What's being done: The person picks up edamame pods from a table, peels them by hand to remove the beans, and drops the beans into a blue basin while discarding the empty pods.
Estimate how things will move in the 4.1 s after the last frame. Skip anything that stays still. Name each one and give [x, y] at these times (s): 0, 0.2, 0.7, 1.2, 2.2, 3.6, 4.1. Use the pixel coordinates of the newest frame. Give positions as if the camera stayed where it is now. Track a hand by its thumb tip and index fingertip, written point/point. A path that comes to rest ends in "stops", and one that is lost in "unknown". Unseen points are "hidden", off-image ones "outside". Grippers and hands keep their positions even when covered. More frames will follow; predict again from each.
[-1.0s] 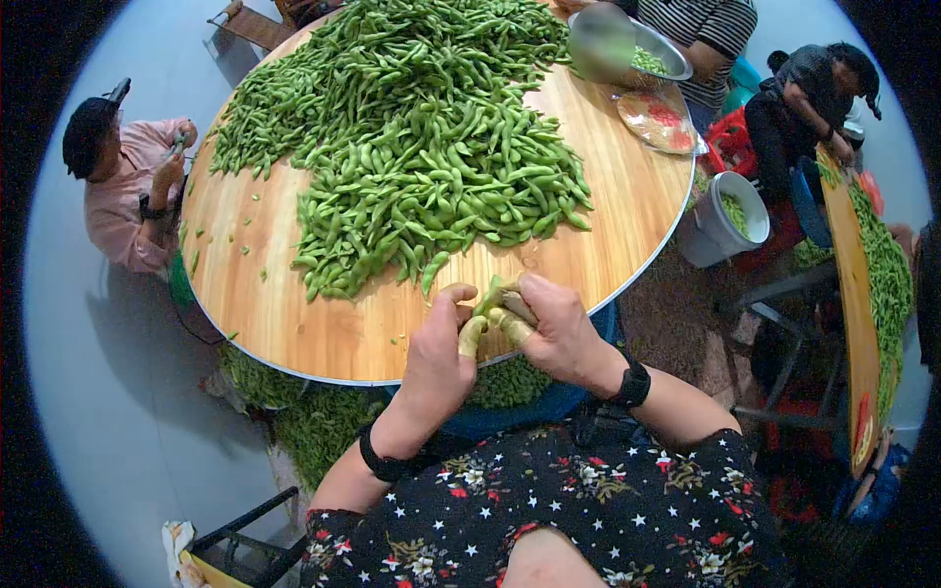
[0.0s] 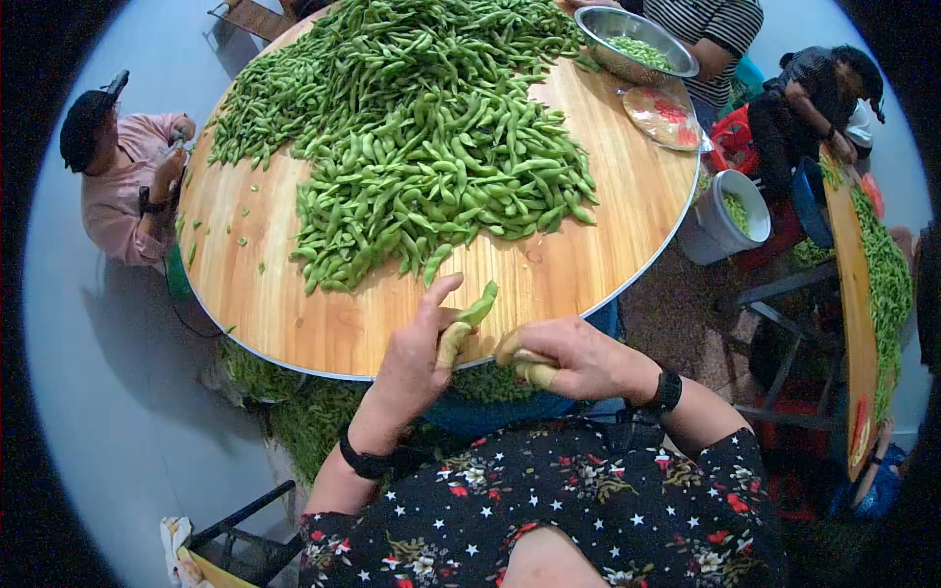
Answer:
green edamame pod: [479, 306] [491, 316] [495, 334] [496, 340] hidden hidden hidden
left hand: [458, 331]/[454, 276] [471, 339]/[470, 291] [484, 353]/[489, 335] [479, 349]/[484, 327] [388, 203]/[385, 187] [479, 325]/[490, 293] [470, 325]/[480, 319]
right hand: [522, 369]/[523, 362] [515, 315]/[516, 326] [507, 336]/[500, 315] [499, 329]/[503, 317] [495, 311]/[480, 297] [514, 317]/[486, 318] [514, 333]/[502, 332]

